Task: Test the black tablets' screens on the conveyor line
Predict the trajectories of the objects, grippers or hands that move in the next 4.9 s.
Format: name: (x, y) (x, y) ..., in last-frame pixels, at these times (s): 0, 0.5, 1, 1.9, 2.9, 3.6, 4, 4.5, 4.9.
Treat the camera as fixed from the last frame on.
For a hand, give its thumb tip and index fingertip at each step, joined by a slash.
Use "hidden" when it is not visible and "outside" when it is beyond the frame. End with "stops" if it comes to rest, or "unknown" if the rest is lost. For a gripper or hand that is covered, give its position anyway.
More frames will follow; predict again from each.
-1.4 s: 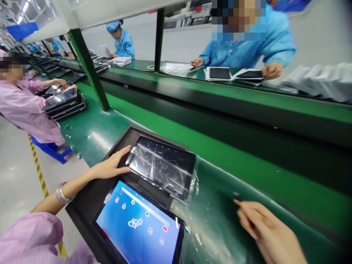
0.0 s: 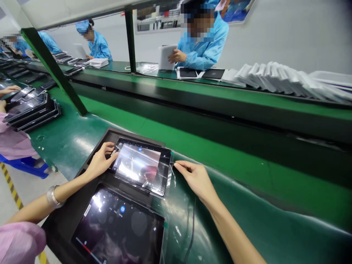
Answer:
black USB cable: (194, 205) (192, 207) (185, 214) stops
left hand: (118, 154)/(113, 146) (120, 158)/(112, 138) (119, 178)/(128, 172) (137, 201)/(150, 194) (127, 174)/(136, 170) (134, 179)/(143, 174) (147, 185)/(154, 181) outside/(168, 255) outside/(151, 246)
right hand: (175, 162)/(171, 166) (191, 167)/(183, 168) (214, 188)/(205, 184) (210, 192)/(197, 188) (211, 199)/(195, 191) (212, 200)/(194, 192) (212, 200)/(194, 192) (205, 194)/(192, 190) (205, 194)/(191, 190)

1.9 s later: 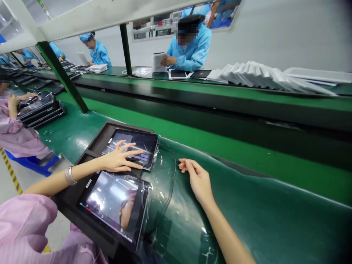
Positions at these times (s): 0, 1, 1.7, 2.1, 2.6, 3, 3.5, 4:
left hand: (131, 173)/(141, 168) (122, 152)/(130, 150) (128, 154)/(136, 153) (138, 160)/(145, 158) (115, 237)/(150, 198) (108, 232)/(138, 197) (97, 188)/(108, 186) (94, 219)/(106, 205)

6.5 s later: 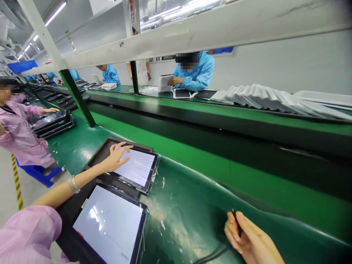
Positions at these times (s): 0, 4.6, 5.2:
black tray: (107, 194) (146, 159) (160, 137)
black tablet: (134, 166) (135, 132) (150, 120)
black tablet: (109, 224) (162, 150) (182, 127)
left hand: (128, 158)/(132, 148) (122, 147)/(117, 137) (158, 142)/(155, 132)

